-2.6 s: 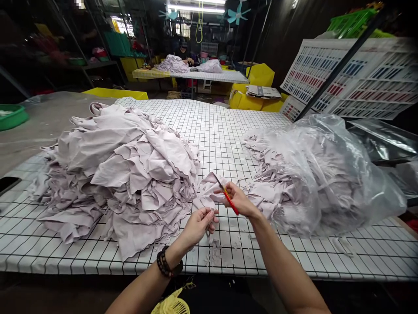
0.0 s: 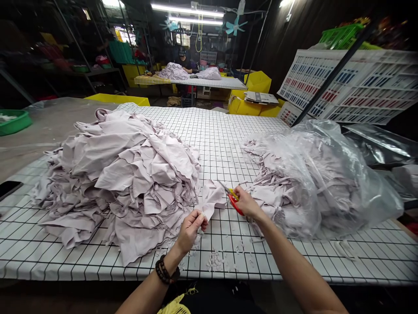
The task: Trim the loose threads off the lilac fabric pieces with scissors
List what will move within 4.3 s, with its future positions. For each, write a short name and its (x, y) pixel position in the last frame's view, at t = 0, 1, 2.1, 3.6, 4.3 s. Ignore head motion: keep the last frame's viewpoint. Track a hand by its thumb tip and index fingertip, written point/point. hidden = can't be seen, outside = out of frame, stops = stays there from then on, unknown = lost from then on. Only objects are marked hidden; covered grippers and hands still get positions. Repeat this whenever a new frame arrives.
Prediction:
red and yellow scissors: (232, 197) (235, 209) (236, 220) (235, 222) (240, 221)
lilac fabric piece: (211, 199) (210, 205) (213, 202) (214, 205) (186, 176)
left hand: (204, 215)/(206, 222) (223, 210)/(224, 213) (216, 207)/(219, 214) (219, 210)/(221, 215) (171, 125)/(176, 130)
right hand: (230, 201)/(235, 198) (229, 214)/(234, 206) (230, 224)/(241, 215) (228, 222)/(241, 218) (234, 219)/(246, 221)

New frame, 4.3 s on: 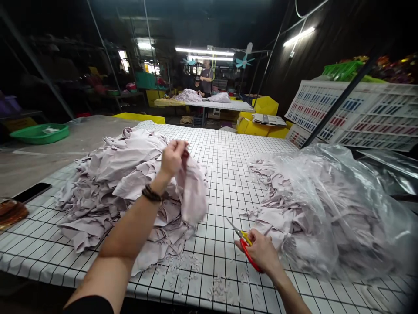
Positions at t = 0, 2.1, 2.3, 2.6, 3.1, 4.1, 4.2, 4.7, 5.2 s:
red and yellow scissors: (245, 243) (247, 242) (247, 242) (247, 242) (247, 242) (247, 242) (247, 242) (247, 242) (253, 251)
lilac fabric piece: (193, 190) (199, 169) stops
lilac fabric piece: hidden hidden hidden hidden hidden (208, 244) (207, 239) (197, 213) (214, 207)
lilac fabric piece: hidden hidden hidden hidden hidden (226, 229) (221, 228) (213, 206) (230, 201)

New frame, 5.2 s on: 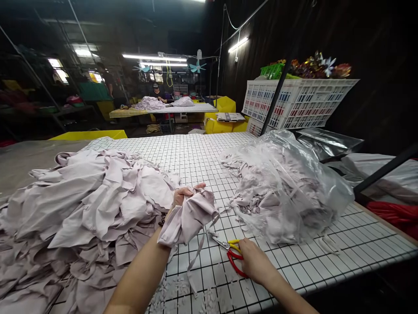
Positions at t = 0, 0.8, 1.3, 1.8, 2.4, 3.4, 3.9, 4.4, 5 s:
red and yellow scissors: (233, 252) (239, 224) (225, 208) (233, 244) (225, 236) (235, 255) (234, 254) (235, 254) (247, 236)
lilac fabric piece: (186, 220) (196, 226) (202, 217) (201, 229) stops
lilac fabric piece: (201, 208) (211, 221) hidden hidden hidden hidden hidden hidden (220, 238)
left hand: (193, 193)/(204, 185) (196, 207)/(194, 212) (211, 217)/(220, 231) (209, 237)/(217, 239) (214, 237)/(218, 245) (221, 237)/(221, 248) (220, 238)/(221, 248) (219, 237)/(221, 248) (208, 253)/(209, 254)
right hand: (249, 259)/(239, 253) (235, 227)/(236, 227) (232, 211)/(229, 211) (228, 250)/(229, 245) (221, 236)/(224, 237) (227, 262)/(241, 254) (227, 258)/(241, 255) (227, 256)/(243, 258) (238, 235)/(246, 234)

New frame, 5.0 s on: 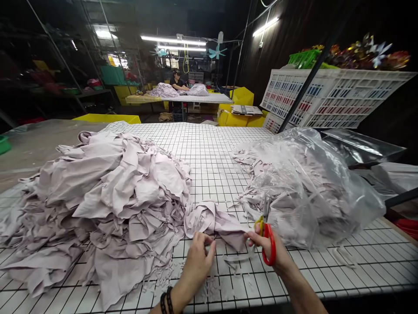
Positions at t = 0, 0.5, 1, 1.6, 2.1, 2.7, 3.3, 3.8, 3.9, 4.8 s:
red and yellow scissors: (266, 235) (262, 228) (221, 230) (246, 229) (216, 218) (221, 226) (222, 247) (223, 257) stops
lilac fabric piece: (208, 220) (204, 222) (198, 228) (185, 229) (193, 236) (191, 239) (189, 240) (183, 242) stops
left hand: (215, 243)/(215, 244) (210, 240)/(208, 244) (191, 251)/(189, 256) (166, 209)/(168, 209) (172, 253)/(172, 254) (199, 250)/(207, 250) (193, 238)/(201, 243) (200, 245)/(205, 252) (200, 245)/(204, 252) (201, 248)/(206, 255)
right hand: (247, 231)/(255, 231) (263, 230)/(267, 232) (217, 229)/(222, 230) (237, 232)/(240, 227) (202, 217)/(210, 216) (209, 223)/(214, 222) (211, 249)/(219, 248) (213, 267)/(226, 252) (214, 263)/(225, 251) (215, 260)/(230, 259)

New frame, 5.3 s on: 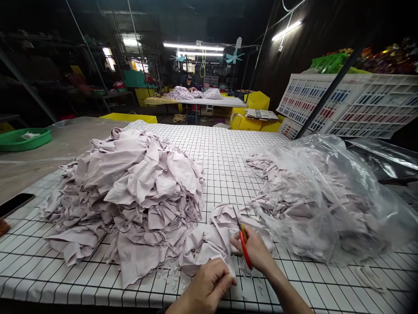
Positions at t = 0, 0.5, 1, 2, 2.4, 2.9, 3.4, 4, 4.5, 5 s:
red and yellow scissors: (242, 237) (227, 197) (252, 221) (227, 231) (240, 247) (234, 247) (235, 249) (268, 229) (264, 238) (267, 240)
lilac fabric piece: (205, 247) (205, 238) (197, 248) (181, 250) (182, 246) (181, 245) (181, 245) (173, 165) (181, 173) (181, 173)
left hand: (231, 276)/(236, 287) (189, 232)/(187, 239) (222, 221)/(233, 223) (208, 236)/(212, 238) (210, 232)/(214, 237) (213, 235)/(216, 242) (213, 236)/(216, 245) (163, 122)/(170, 130) (240, 249)/(246, 238) (228, 235)/(229, 233)
right hand: (231, 237)/(239, 238) (215, 201)/(220, 202) (234, 218)/(242, 219) (214, 232)/(219, 230) (231, 250)/(241, 244) (227, 247)/(237, 244) (229, 248)/(243, 249) (262, 231)/(263, 228) (261, 249)/(259, 244) (263, 246)/(266, 241)

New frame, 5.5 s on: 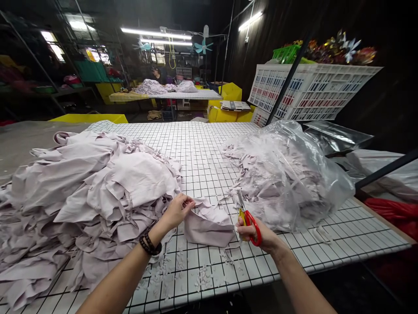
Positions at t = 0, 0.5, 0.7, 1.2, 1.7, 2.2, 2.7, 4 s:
red and yellow scissors: (248, 222) (236, 238) (222, 255) (238, 233) (226, 225) (217, 219) (220, 220) (216, 219)
lilac fabric piece: (209, 225) (206, 219) (203, 221) (205, 223) (195, 229) (193, 231) (192, 225) (192, 229)
left hand: (196, 203)/(194, 204) (210, 225)/(213, 240) (220, 239)/(222, 250) (208, 231)/(218, 234) (172, 231)/(176, 236) (207, 243)/(215, 250) (205, 214)/(212, 216) (202, 228)/(207, 236)
right hand: (239, 230)/(241, 225) (232, 241)/(231, 238) (225, 255)/(223, 253) (230, 233)/(230, 227) unknown

